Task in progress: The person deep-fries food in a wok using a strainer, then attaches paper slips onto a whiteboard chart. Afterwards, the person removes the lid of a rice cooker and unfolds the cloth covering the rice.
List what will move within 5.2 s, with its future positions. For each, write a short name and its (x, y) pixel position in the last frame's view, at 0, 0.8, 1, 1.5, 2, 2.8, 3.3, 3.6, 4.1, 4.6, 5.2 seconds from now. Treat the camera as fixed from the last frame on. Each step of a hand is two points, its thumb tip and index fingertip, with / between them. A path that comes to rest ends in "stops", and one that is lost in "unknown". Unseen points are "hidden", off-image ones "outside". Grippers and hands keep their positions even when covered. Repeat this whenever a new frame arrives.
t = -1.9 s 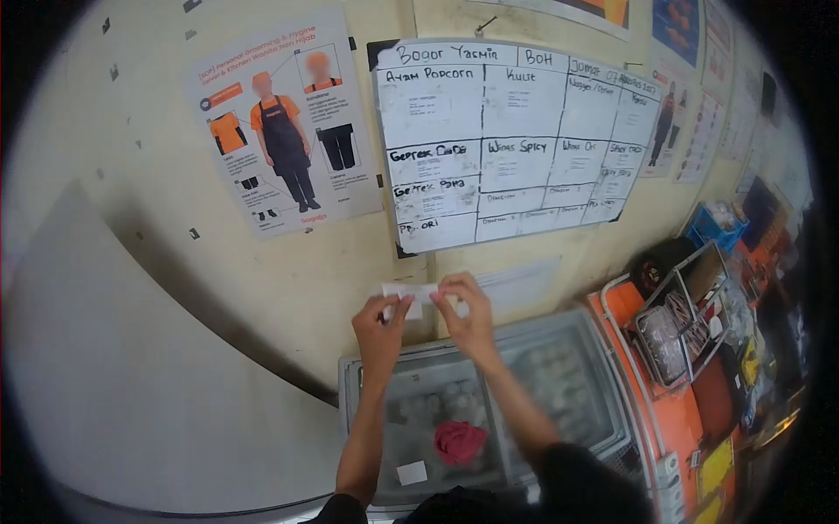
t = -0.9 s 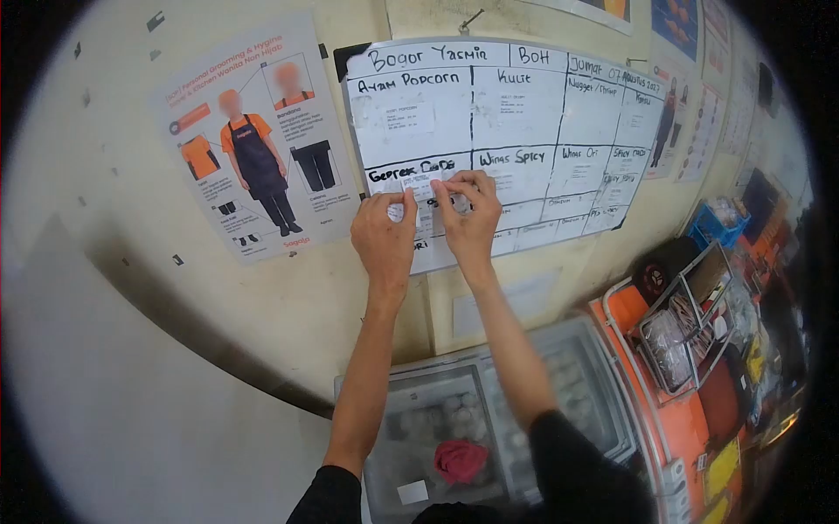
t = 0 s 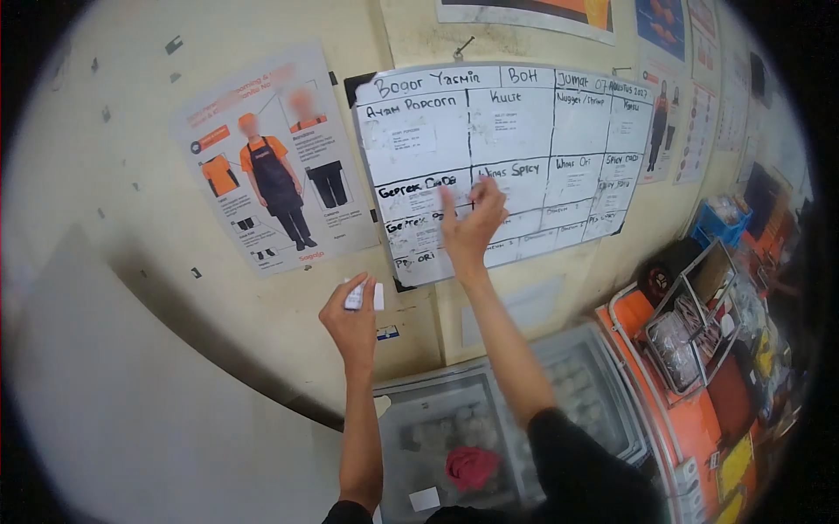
white printed label (Geprek Paha): (361, 297) (412, 432) (409, 428) (420, 447) (431, 461) (438, 422) (436, 385) (436, 300) (437, 237) (435, 237) (428, 235)
white label backing sheet: (366, 296) (397, 431) (387, 439) (407, 453) (423, 463) (387, 454) (391, 398) (379, 309) (391, 255) (394, 253) (363, 362)
left hand: (372, 277)/(365, 274) (378, 433)/(402, 428) (402, 439)/(415, 436) (428, 454)/(428, 450) (437, 463)/(439, 463) (392, 449)/(405, 445) (431, 388)/(419, 372) (423, 300)/(408, 285) (424, 237)/(419, 239) (428, 234)/(419, 236) (387, 345)/(366, 346)
right hand: (442, 189)/(475, 174) (411, 426)/(413, 396) (420, 421)/(431, 413) (442, 455)/(438, 450) (450, 463)/(451, 455) (442, 430)/(448, 428) (443, 385)/(443, 377) (455, 295)/(456, 294) (452, 234)/(457, 232) (447, 232)/(455, 231) (441, 227)/(493, 204)

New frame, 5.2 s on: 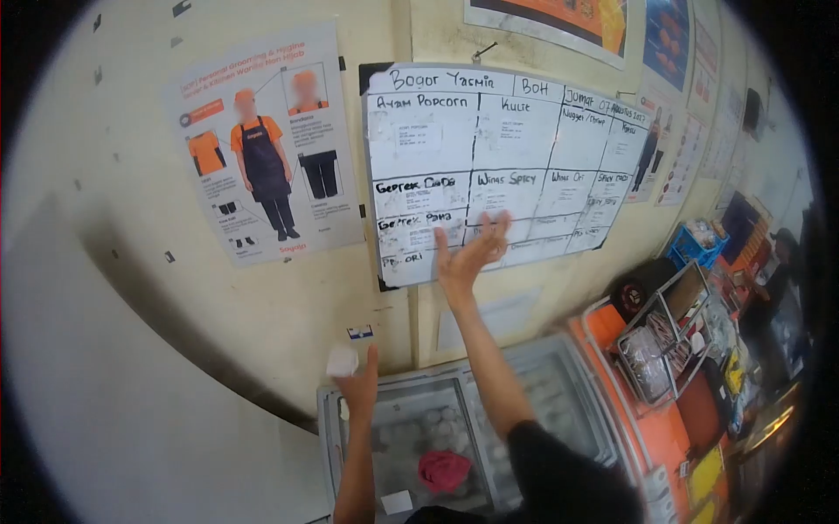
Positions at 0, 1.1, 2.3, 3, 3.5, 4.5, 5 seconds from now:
white label backing sheet: (342, 362) (463, 511) (465, 440) (362, 297) (401, 418) (383, 436) (383, 438)
small white paper slip: (396, 502) (478, 517) hidden hidden hidden hidden hidden
left hand: (368, 345)/(345, 345) (493, 517)/(485, 506) (475, 432)/(476, 433) (372, 271)/(383, 287) (387, 372)/(397, 394) (379, 408)/(376, 411) (389, 276)/(373, 268)
right hand: (434, 228)/(489, 210) (497, 523)/(484, 508) (478, 453)/(478, 440) (512, 226)/(529, 205) (502, 208)/(517, 195) (493, 208)/(517, 196) (493, 210)/(507, 200)

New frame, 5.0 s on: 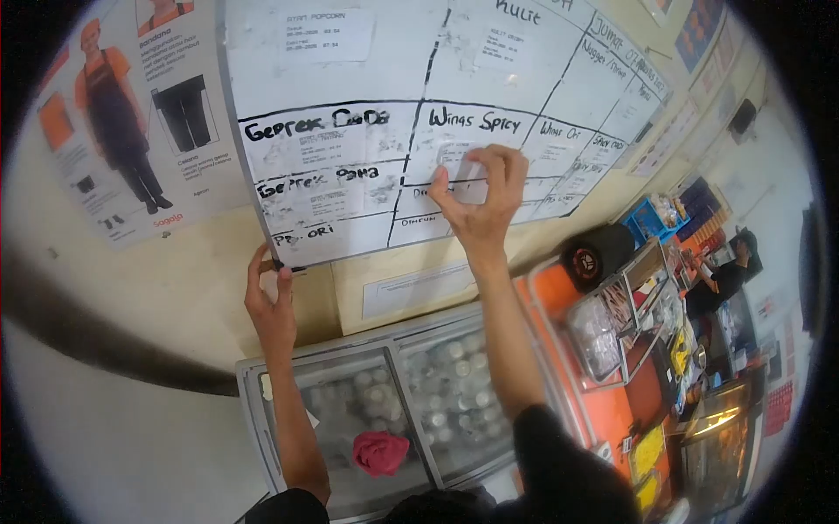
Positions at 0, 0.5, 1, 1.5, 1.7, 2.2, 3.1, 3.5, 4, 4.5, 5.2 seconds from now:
white printed label (Wings Spicy): (458, 159) (456, 152) (464, 158) (481, 177) (551, 199) (538, 344) hidden hidden hidden hidden hidden
left hand: (285, 260)/(267, 244) (349, 272)/(327, 233) (413, 241)/(427, 158) (422, 234)/(426, 158) (420, 237)/(425, 155) (520, 289)/(518, 290) (530, 232)/(506, 168) (524, 222)/(490, 152) stops
right hand: (446, 167)/(472, 154) (443, 158)/(450, 157) (460, 157)/(467, 162) (480, 165)/(491, 172) (550, 176)/(557, 188) (544, 336)/(547, 328) (568, 179)/(580, 173) (556, 165)/(577, 161) (553, 164)/(576, 163) (548, 164)/(566, 164) (573, 162)/(586, 153)

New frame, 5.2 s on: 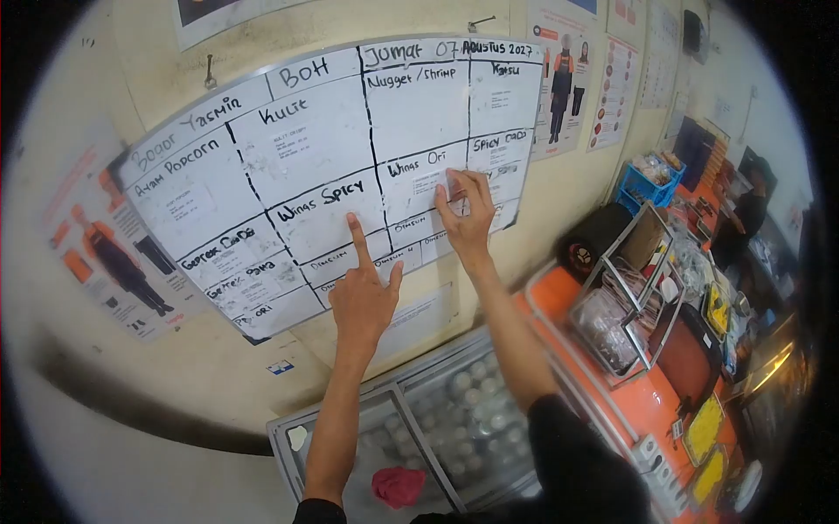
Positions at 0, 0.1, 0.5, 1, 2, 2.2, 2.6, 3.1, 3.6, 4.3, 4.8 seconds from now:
white label backing sheet: (319, 478) (319, 478) (319, 478) (319, 478) (319, 478) (319, 478) (316, 474) (297, 453) (381, 487) (429, 398) (450, 239)
white printed label (Wings Ori): (426, 187) (426, 187) (428, 187) (430, 188) (403, 374) (397, 472) hidden hidden hidden hidden hidden
left hand: (400, 261)/(346, 216) (398, 261)/(345, 216) (400, 259)/(346, 216) (397, 263)/(346, 215) (403, 351)/(410, 347) (379, 459)/(391, 462) (325, 471)/(301, 470) (322, 451)/(297, 439) (368, 471)/(363, 465) (447, 376)/(434, 355) (462, 228)/(468, 174)
right hand: (443, 184)/(452, 170) (446, 179)/(451, 169) (447, 185)/(448, 181) (445, 185)/(447, 178) (402, 388)/(397, 376) (404, 465)/(406, 457) (472, 505)/(477, 496) (479, 511)/(479, 506) (497, 517)/(498, 510) (531, 233)/(537, 209) (516, 192)/(521, 180)

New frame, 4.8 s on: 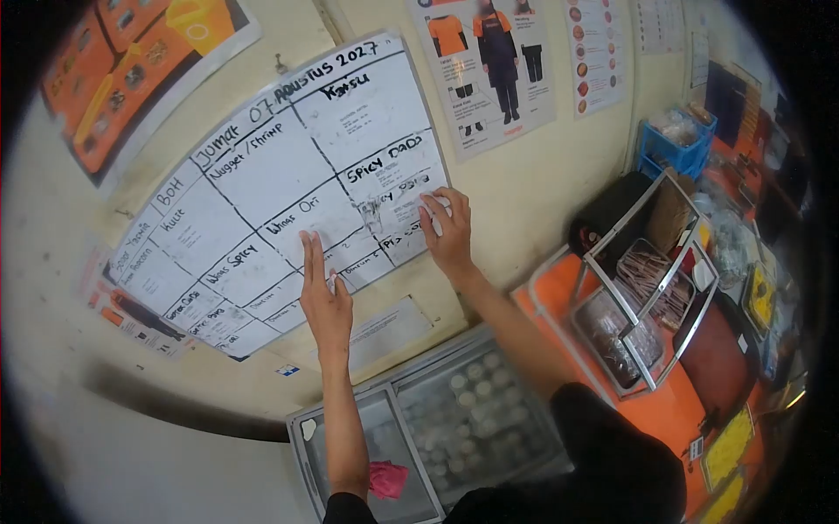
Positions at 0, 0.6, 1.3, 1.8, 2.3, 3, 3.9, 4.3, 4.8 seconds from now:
white label backing sheet: (330, 283) (345, 276) hidden hidden hidden hidden (378, 303) (381, 300) (347, 252)
white printed label (Spicy Paha): (408, 206) (408, 206) (408, 206) (400, 211) (402, 209) (403, 211) (408, 208) (484, 237) (417, 205)
left hand: (332, 273)/(313, 227) (347, 269)/(319, 224) (343, 274)/(316, 231) (354, 277)/(334, 220) (363, 263)/(341, 214) (365, 263)/(340, 213) (391, 257)/(377, 224) (398, 258)/(381, 224) (362, 233)/(353, 236)
right hand: (424, 209)/(425, 194) (396, 210)/(423, 187) (391, 211)/(401, 198) (392, 209)/(398, 216) (392, 209)/(401, 216) (398, 213)/(404, 220) (400, 211)/(410, 221) (476, 248)/(483, 256) (406, 215)/(411, 216)

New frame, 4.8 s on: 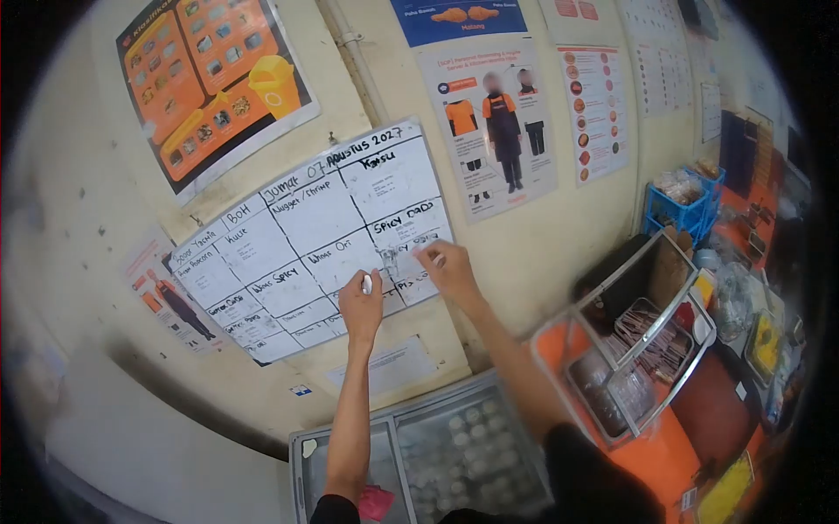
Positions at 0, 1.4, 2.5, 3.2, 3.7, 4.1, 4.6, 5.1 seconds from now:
white label backing sheet: (367, 283) hidden hidden hidden hidden hidden (442, 469) outside
white printed label (Spicy Dada): (405, 231) (405, 231) (405, 231) (405, 231) (404, 242) (395, 349) (513, 515) outside
left hand: (379, 270)/(373, 272) (391, 277)/(363, 240) (395, 281)/(365, 241) (393, 287)/(361, 242) (391, 281)/(357, 240) (385, 282)/(359, 251) (452, 436)/(454, 425) (388, 512)/(410, 513)
right hand: (412, 260)/(417, 261) (417, 231)/(432, 215) (428, 234)/(430, 216) (422, 233)/(427, 222) (408, 249)/(410, 246) (395, 349)/(398, 338) (516, 514)/(527, 518) outside/(401, 520)

